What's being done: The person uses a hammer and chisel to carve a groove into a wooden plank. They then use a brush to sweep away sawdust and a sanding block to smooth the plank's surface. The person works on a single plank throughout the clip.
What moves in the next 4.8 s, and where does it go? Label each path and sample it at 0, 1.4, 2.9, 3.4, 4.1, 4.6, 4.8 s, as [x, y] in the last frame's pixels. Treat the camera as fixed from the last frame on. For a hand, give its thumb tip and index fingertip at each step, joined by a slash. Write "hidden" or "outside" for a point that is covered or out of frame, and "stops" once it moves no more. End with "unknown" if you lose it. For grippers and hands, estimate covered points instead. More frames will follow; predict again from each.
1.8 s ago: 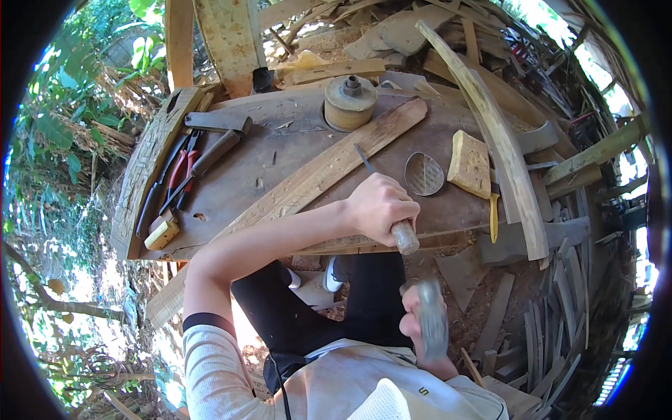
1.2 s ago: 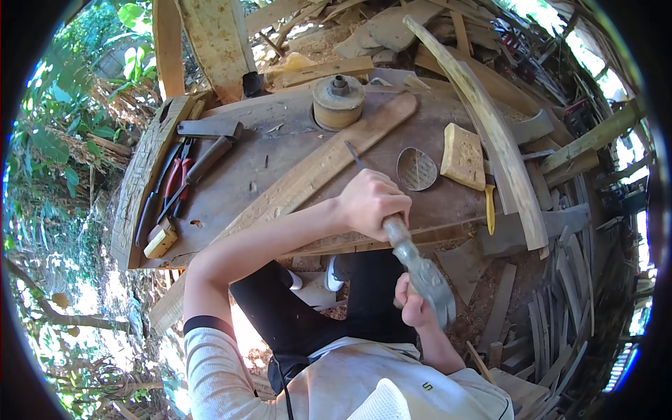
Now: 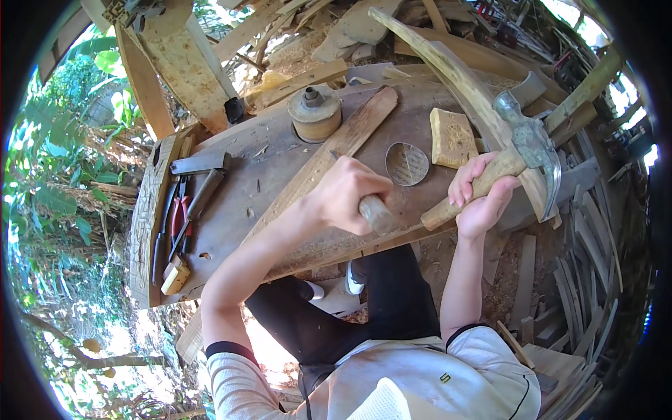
claw hammer with wooden handle: [502, 166] [485, 159] [485, 156] [478, 154] [467, 153] [479, 295] [432, 277]
chisel with wooden handle: [360, 193] [355, 198] [346, 214] [335, 197] [357, 204] [359, 198] [357, 193]
left hand: [377, 213]/[372, 206] [381, 201]/[364, 206] [372, 240]/[367, 233] [366, 208]/[354, 206] [383, 220]/[370, 215] [383, 219]/[377, 210] [384, 220]/[378, 210]
right hand: [520, 181]/[474, 169] [494, 174]/[454, 166] [501, 166]/[459, 159] [493, 165]/[450, 159] [478, 168]/[441, 165] [476, 337]/[449, 287] [407, 303]/[416, 283]

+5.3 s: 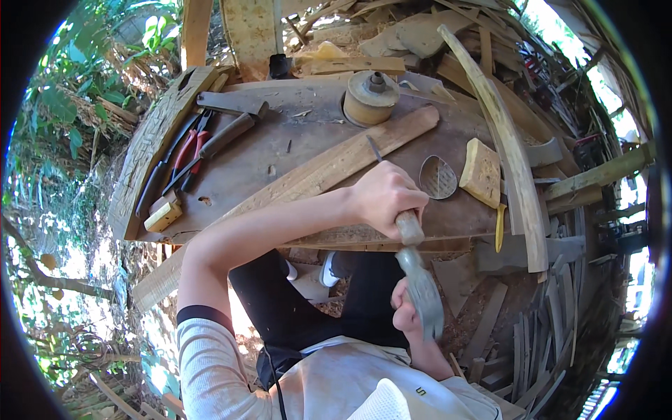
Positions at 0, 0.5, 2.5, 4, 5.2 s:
claw hammer with wooden handle: [420, 294] [418, 296] [448, 199] [257, 140] [231, 143]
chisel with wooden handle: [394, 194] [395, 196] [347, 145] hidden [278, 130]
yellow-handled paintbrush: [500, 218] [500, 218] [500, 218] [512, 230] [300, 240]
left hand: [410, 224]/[406, 215] [406, 229]/[405, 219] [353, 161]/[332, 147] [242, 184]/[224, 173] [251, 292]/[262, 273]
right hand: [399, 312]/[400, 302] [394, 306]/[397, 301] [447, 178]/[433, 189] [510, 235]/[513, 231] [307, 253]/[295, 239]

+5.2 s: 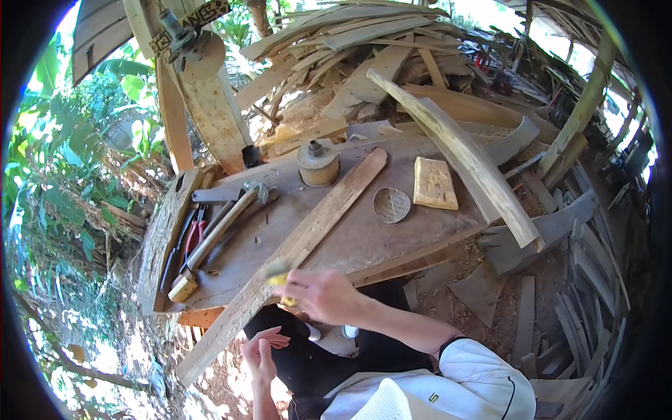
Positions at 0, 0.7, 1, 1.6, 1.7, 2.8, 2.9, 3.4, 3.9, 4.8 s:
long wooden plank with rounded end: [289, 255] [289, 255] [289, 255] [279, 267] [280, 266] [277, 269] [277, 269] [275, 271] [271, 283] [271, 280]
yellow-handled paintbrush: [280, 281] [240, 324] [207, 386] [195, 370] [206, 388] [316, 229] [338, 197] [359, 180] [336, 209] [314, 242]
left hand: [262, 338]/[271, 325] [221, 370]/[215, 351] [231, 362]/[220, 351] [234, 348]/[226, 339] [235, 343]/[228, 334] [218, 333]/[229, 327] [218, 331]/[228, 325] [217, 336]/[223, 330] [210, 350]/[212, 344] [212, 346]/[218, 341]
right hand: [293, 293]/[279, 283] [250, 343]/[233, 333] [223, 379]/[212, 376] [218, 384]/[201, 381] [218, 382]/[204, 376] [331, 223]/[327, 219] [337, 210]/[334, 205] [359, 190]/[359, 186] [349, 192]/[346, 194] [316, 241]/[318, 236]

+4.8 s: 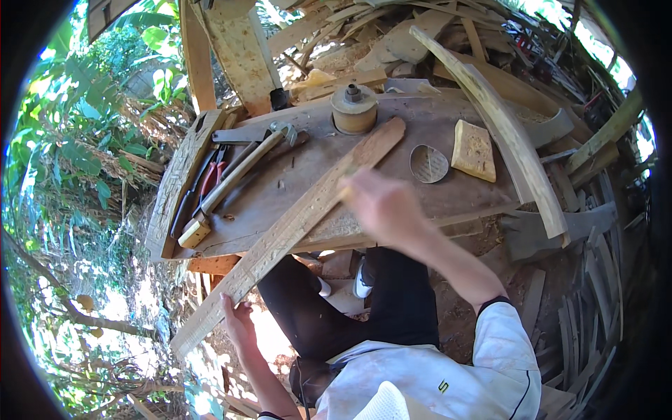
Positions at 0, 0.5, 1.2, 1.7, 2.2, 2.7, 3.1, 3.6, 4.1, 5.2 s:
long wooden plank with rounded end: [290, 229] [287, 226] [275, 240] [284, 231] [292, 225] [293, 241] [302, 247] [294, 249] [298, 239] [298, 236]
yellow-handled paintbrush: [344, 191] [272, 244] [186, 347] [340, 189] [391, 136] [407, 139] [425, 123] [397, 140] [361, 176] [268, 261]
left hand: [220, 295]/[226, 290] [217, 306]/[235, 290] [236, 312]/[234, 301] [224, 304]/[232, 292] [223, 300]/[228, 290] [220, 324]/[226, 309] [227, 345]/[202, 291] [221, 323]/[200, 302] [235, 311]/[218, 296] [261, 310]/[242, 288]
right hand: [347, 190]/[349, 186] [284, 264]/[275, 256] [206, 359]/[193, 354] [352, 187]/[349, 185] [391, 147]/[387, 143] [432, 118]/[423, 120] [428, 120]/[423, 121] [407, 133]/[406, 130] [374, 168]/[373, 160] [277, 262]/[276, 259]

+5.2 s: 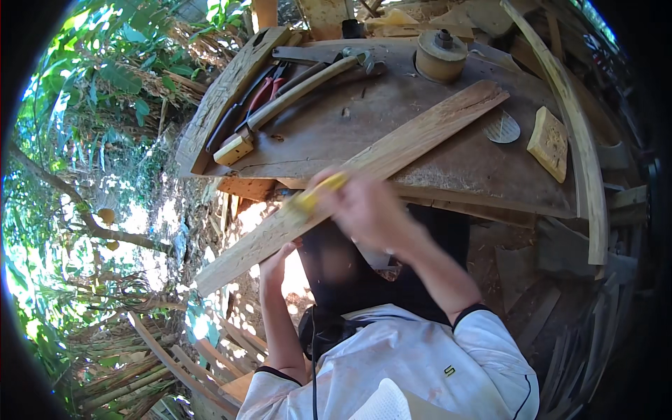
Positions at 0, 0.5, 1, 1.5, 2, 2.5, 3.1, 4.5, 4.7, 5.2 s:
long wooden plank with rounded end: [352, 173] [349, 181] [349, 181] [340, 180] [324, 178] [332, 177] [336, 175] [354, 156] stops
yellow-handled paintbrush: [315, 194] [300, 220] [460, 121] [505, 105] [501, 118] [473, 129] [408, 144] [457, 126] stops
left hand: [289, 245]/[273, 218] [284, 245]/[276, 224] [275, 242]/[289, 229] [260, 236]/[276, 226] [238, 255]/[245, 235] [222, 282]/[233, 220] [254, 250]/[245, 208] [396, 133]/[393, 127] [392, 129]/[387, 126] [389, 121]/[383, 118]
right hand: [326, 197]/[324, 194] [313, 241]/[308, 229] [485, 119]/[474, 116] [514, 109]/[508, 104] [513, 127]/[509, 117] [496, 139]/[488, 128] [415, 152]/[415, 137] [477, 138]/[472, 128] stops

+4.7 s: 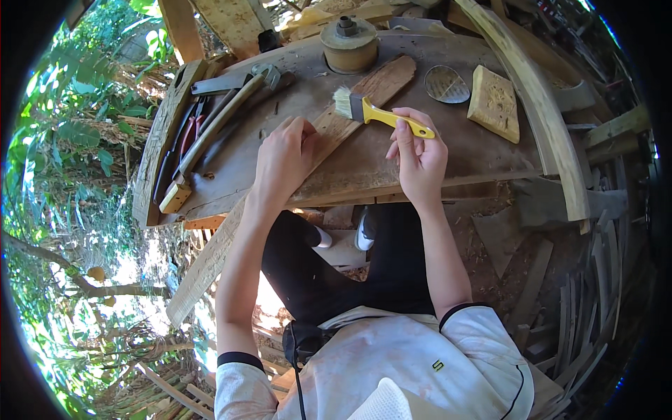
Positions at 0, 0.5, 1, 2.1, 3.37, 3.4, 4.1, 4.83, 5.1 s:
yellow-handled paintbrush: [380, 114] [381, 115] [381, 116] [381, 116] [381, 116] [380, 116] [416, 116] stops
round gray sanding disc: [446, 84] [446, 84] [446, 84] [446, 84] [446, 84] [446, 84] [446, 84] [315, 126] [331, 113]
left hand: [314, 137]/[309, 134] [309, 129]/[304, 128] [304, 115]/[298, 119] [338, 136]/[327, 105] [285, 219]/[271, 182] [276, 220]/[261, 185] [265, 220]/[246, 187] stops
right hand: [399, 123]/[393, 113] [398, 123]/[392, 113] [397, 123]/[391, 114] [398, 121]/[392, 114] [403, 121]/[396, 113] [403, 121]/[396, 113] [476, 116]/[484, 91] [321, 138]/[317, 126] [330, 139]/[320, 128]

